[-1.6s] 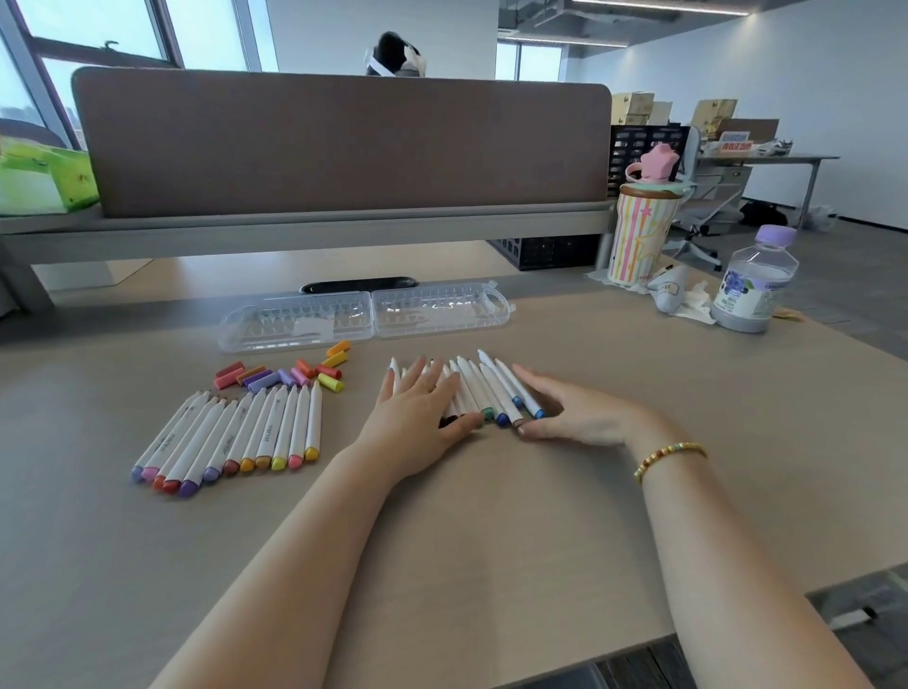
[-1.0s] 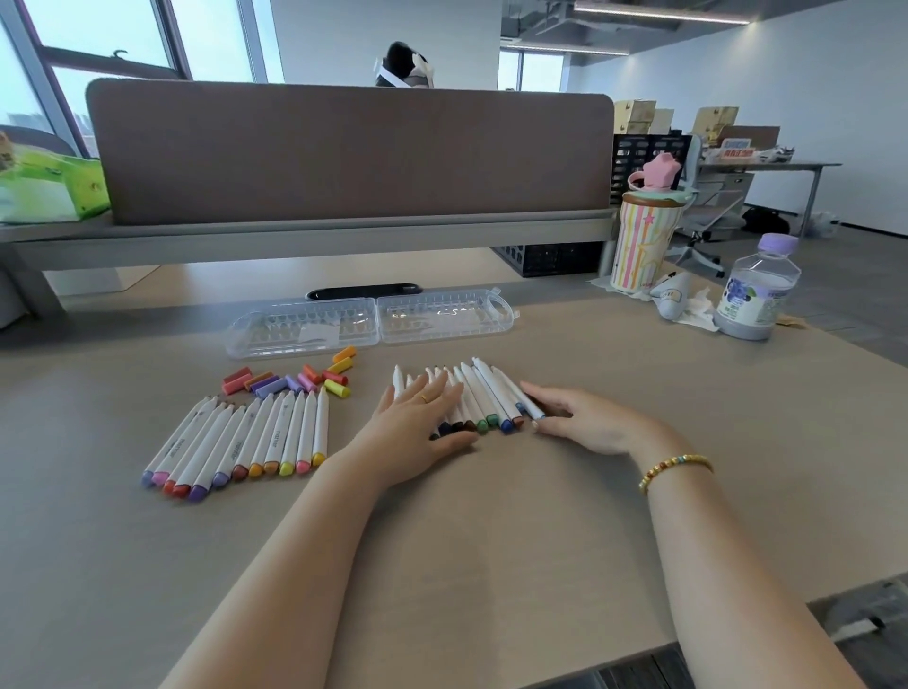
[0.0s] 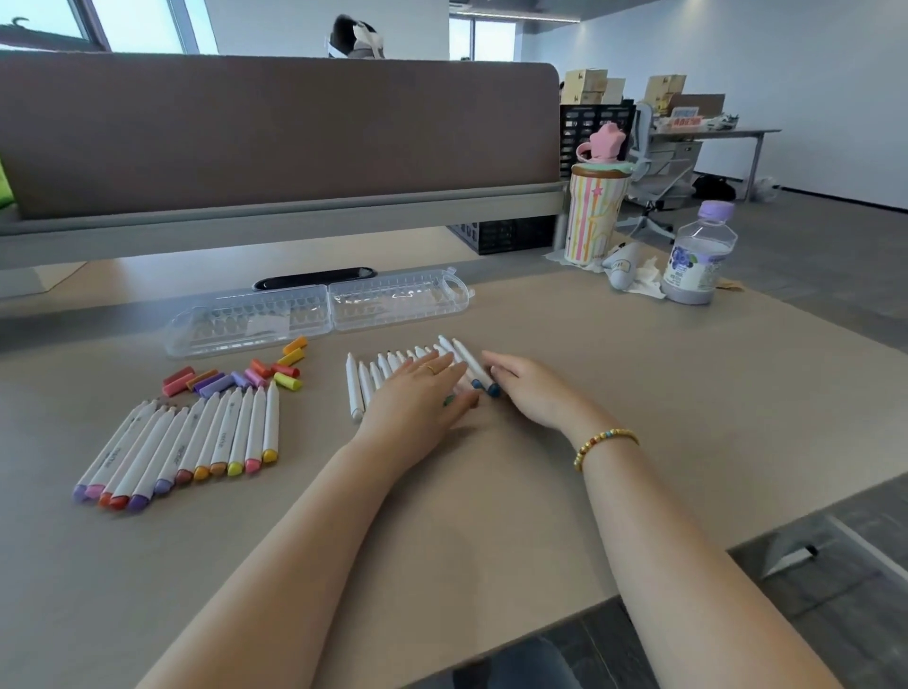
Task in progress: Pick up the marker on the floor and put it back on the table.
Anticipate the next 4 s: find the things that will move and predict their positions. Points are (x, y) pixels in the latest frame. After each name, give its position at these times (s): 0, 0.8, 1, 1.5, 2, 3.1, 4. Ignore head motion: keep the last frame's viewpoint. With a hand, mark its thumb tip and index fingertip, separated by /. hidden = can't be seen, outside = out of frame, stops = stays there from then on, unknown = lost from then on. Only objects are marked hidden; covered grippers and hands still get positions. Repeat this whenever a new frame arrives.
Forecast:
left hand: (475, 385)/(468, 360) outside outside outside outside outside outside
right hand: (493, 365)/(482, 349) outside outside outside outside outside outside

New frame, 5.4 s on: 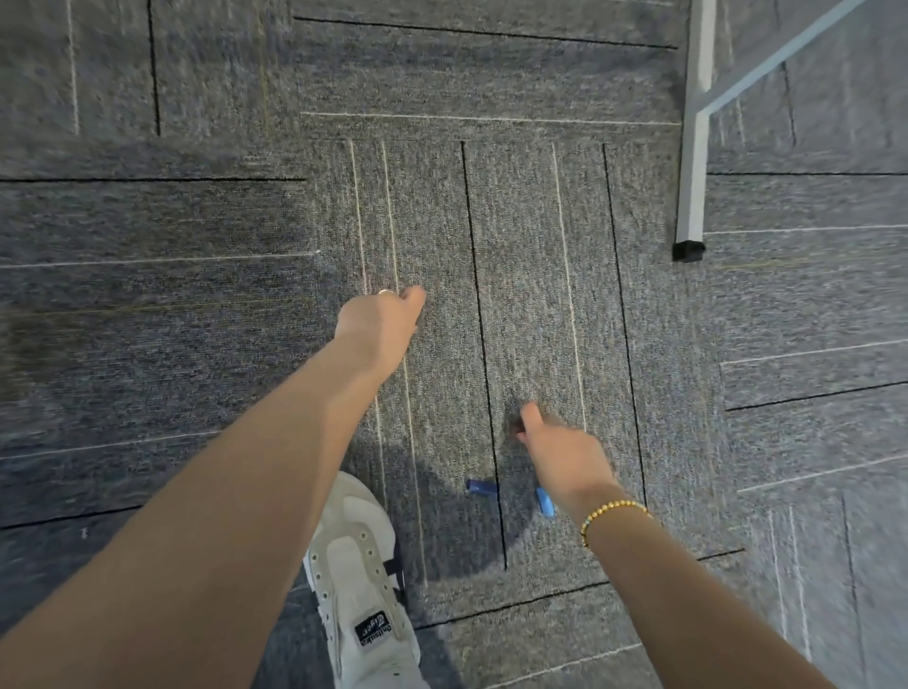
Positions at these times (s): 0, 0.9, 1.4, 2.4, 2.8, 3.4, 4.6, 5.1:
light green marker cap: hidden hidden hidden hidden hidden (459, 407) (337, 391) hidden
navy marker cap: (481, 487) (494, 492) (490, 488) (495, 448) (497, 433) (470, 392) (357, 368) hidden
sky blue marker cap: (545, 501) (545, 501) (545, 501) (545, 501) (545, 501) (545, 501) (454, 378) hidden
pale grey marker cap: hidden (545, 441) hidden hidden (586, 435) (564, 431) (443, 387) hidden
left hand: (386, 322)/(401, 286) (457, 474)/(507, 435) (472, 463)/(481, 447) (451, 520)/(463, 487) (491, 445)/(487, 434) (473, 397)/(456, 416) (367, 359)/(336, 406) unknown
right hand: (527, 434)/(525, 410) (556, 451)/(553, 431) (593, 448)/(594, 443) (577, 468)/(565, 444) (578, 440)/(577, 427) (540, 423)/(556, 422) (442, 396)/(460, 372) unknown

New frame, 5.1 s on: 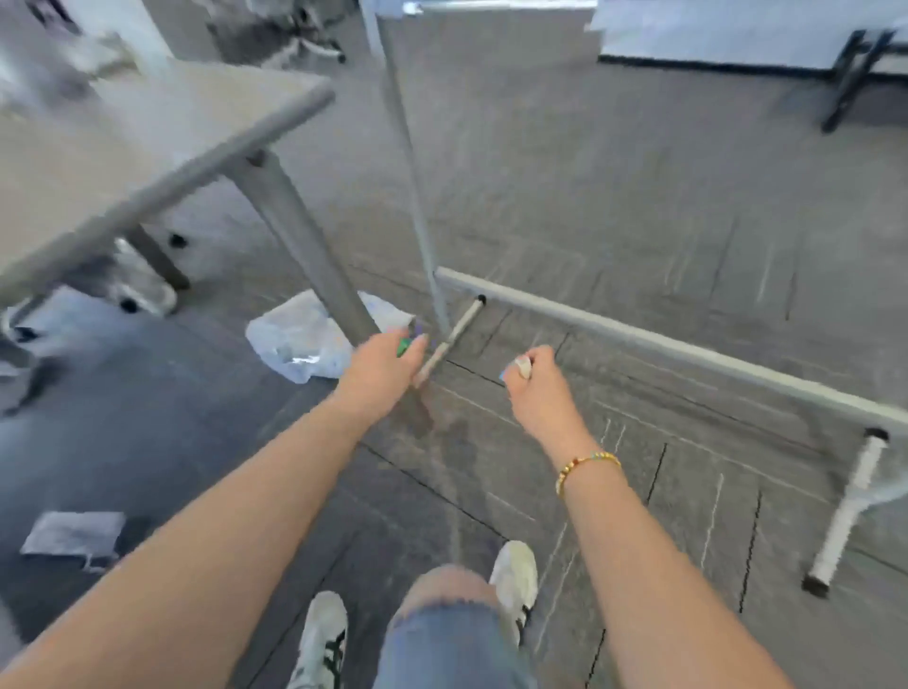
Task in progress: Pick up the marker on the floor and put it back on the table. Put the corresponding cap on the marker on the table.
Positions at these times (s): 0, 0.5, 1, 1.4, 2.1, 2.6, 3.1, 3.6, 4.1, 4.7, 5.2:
light green marker cap: (403, 345) hidden outside outside outside stops
navy marker cap: (414, 330) outside outside outside outside stops
pale grey marker cap: (522, 367) outside outside outside outside stops
left hand: (423, 332)/(416, 365) outside outside outside outside outside outside unknown
right hand: (510, 365)/(518, 367) outside outside outside outside outside outside outside outside outside outside

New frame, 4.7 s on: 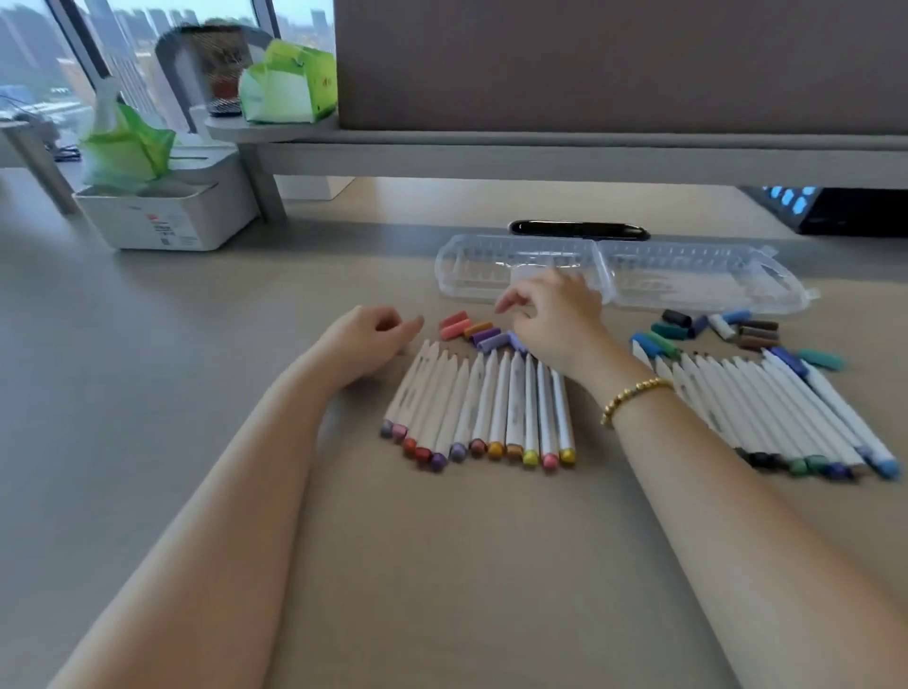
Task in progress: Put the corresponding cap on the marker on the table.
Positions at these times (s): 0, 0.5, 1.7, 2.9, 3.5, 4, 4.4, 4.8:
white marker with lavender end: (406, 388) (411, 359) (433, 316) (347, 353) (346, 358) stops
lavender marker cap: (494, 342) (491, 341) (511, 286) (377, 326) stops
white marker with dark purple end: (453, 413) (453, 413) (453, 413) (453, 413) (453, 413) (443, 406) (426, 351) (431, 330)
dark purple marker cap: (485, 335) (485, 335) (485, 335) (485, 335) (485, 335) (475, 331) (497, 286) (499, 286)
left hand: (422, 315)/(407, 343) (423, 352)/(396, 368) (439, 306)/(456, 330) (366, 324)/(342, 346) (477, 384)/(450, 378) (463, 371)/(440, 378) (433, 312)/(422, 345) (448, 313)/(461, 333)
right hand: (514, 303)/(495, 306) (505, 325)/(495, 320) (534, 278)/(508, 274) (532, 289)/(510, 273) (515, 319)/(497, 318) (478, 322)/(481, 320) (501, 289)/(502, 287) (514, 272)/(493, 275)

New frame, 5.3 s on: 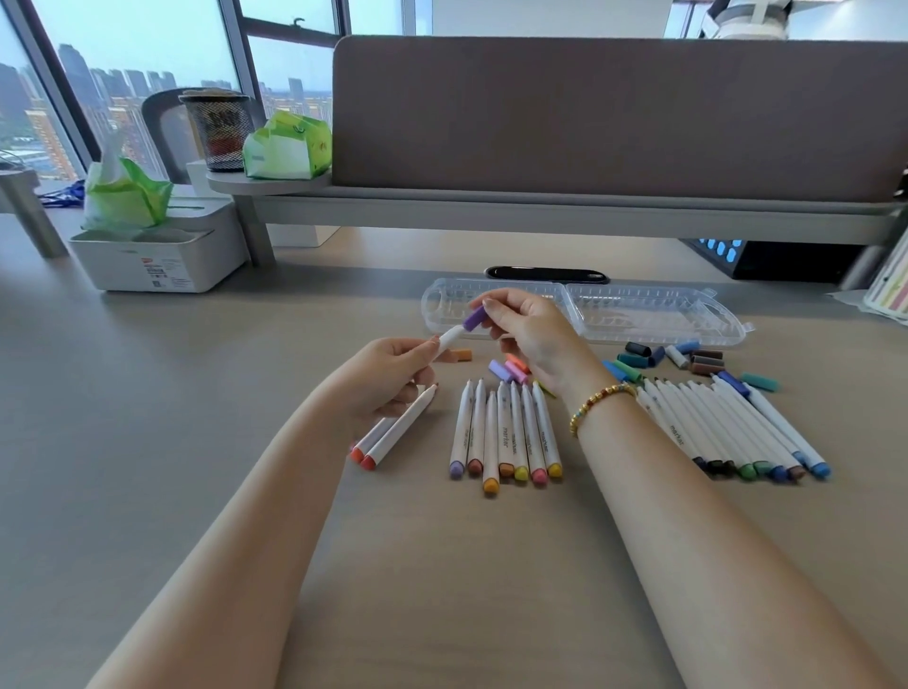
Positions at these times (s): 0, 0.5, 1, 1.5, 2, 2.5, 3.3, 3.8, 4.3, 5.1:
white marker with dark purple end: (424, 359) (408, 350) (373, 382) (370, 388) (367, 395) (367, 395) (367, 395) (367, 395) (367, 395) hidden
dark purple marker cap: (475, 318) (449, 308) (404, 362) (400, 359) stops
white marker with light violet end: (463, 429) (463, 429) (463, 429) (463, 429) (456, 432) (440, 348) (452, 359) (393, 337) (337, 375) hidden
light violet marker cap: (499, 371) (499, 371) (499, 371) (499, 370) (497, 367) (500, 312) (490, 327) (427, 292) (350, 349) (355, 348)
left hand: (440, 341)/(458, 361) (422, 321)/(442, 347) (382, 360)/(366, 385) (419, 345)/(402, 347) (474, 395)/(445, 405) (443, 326)/(442, 337) (465, 343)/(472, 368) (403, 325)/(412, 344) (342, 351)/(328, 393) (419, 392)/(393, 409)
right hand: (487, 305)/(467, 309) (467, 297)/(449, 292) (512, 305)/(493, 294) (496, 360)/(502, 359) (490, 358)/(513, 354) (513, 302)/(502, 310) (501, 311)/(477, 317) (491, 294)/(474, 273) (496, 323)/(476, 312) (455, 337)/(440, 332)

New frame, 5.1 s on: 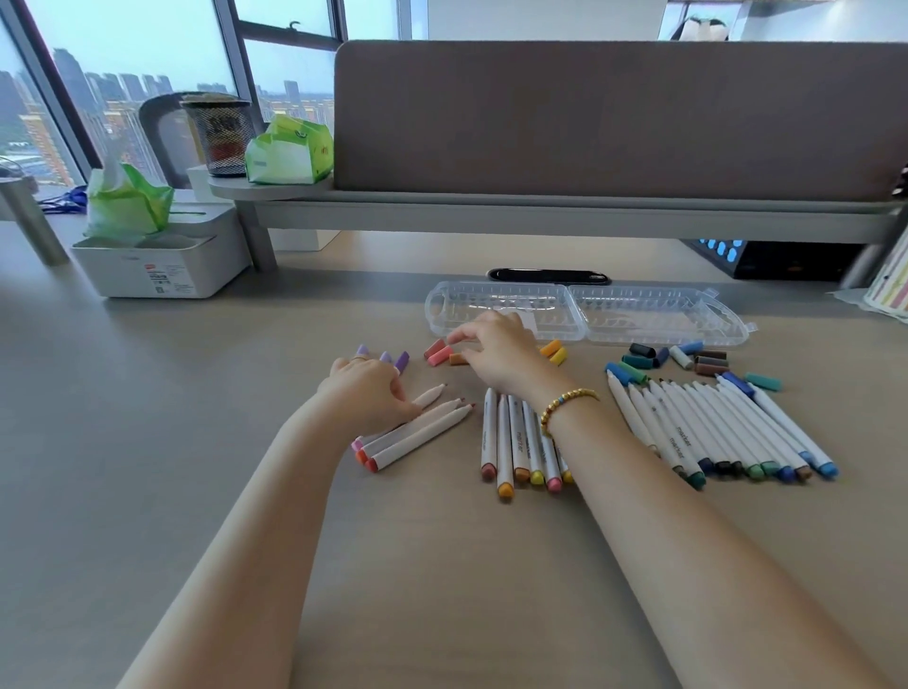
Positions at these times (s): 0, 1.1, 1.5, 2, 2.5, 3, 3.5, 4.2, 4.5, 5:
white marker with pink end: (402, 415) (445, 381) (450, 387) (440, 386) (442, 384) (409, 367) (427, 376) (457, 368) (458, 373) (436, 357)
coral marker cap: (440, 355) (499, 318) (492, 327) (474, 329) (482, 326) (487, 375) stops
pink marker cap: (534, 377) (534, 377) (534, 377) (534, 377) (534, 377) (530, 375) (526, 373) (516, 328) (499, 337) (474, 318)
left hand: (426, 396)/(400, 413) (457, 363)/(474, 377) (467, 371)/(482, 388) (459, 360)/(475, 384) (466, 357)/(479, 372) (423, 336)/(440, 357) (445, 354)/(453, 364) (472, 358)/(487, 370) (474, 361)/(486, 374) (452, 340)/(466, 357)
right hand: (461, 341)/(445, 335) (504, 315)/(498, 320) (493, 320)/(484, 322) (496, 325)/(470, 327) (486, 312)/(472, 325) (479, 353)/(477, 370) (518, 366)/(534, 360) (524, 321)/(505, 326) (505, 322)/(486, 339) (484, 306)/(464, 295)

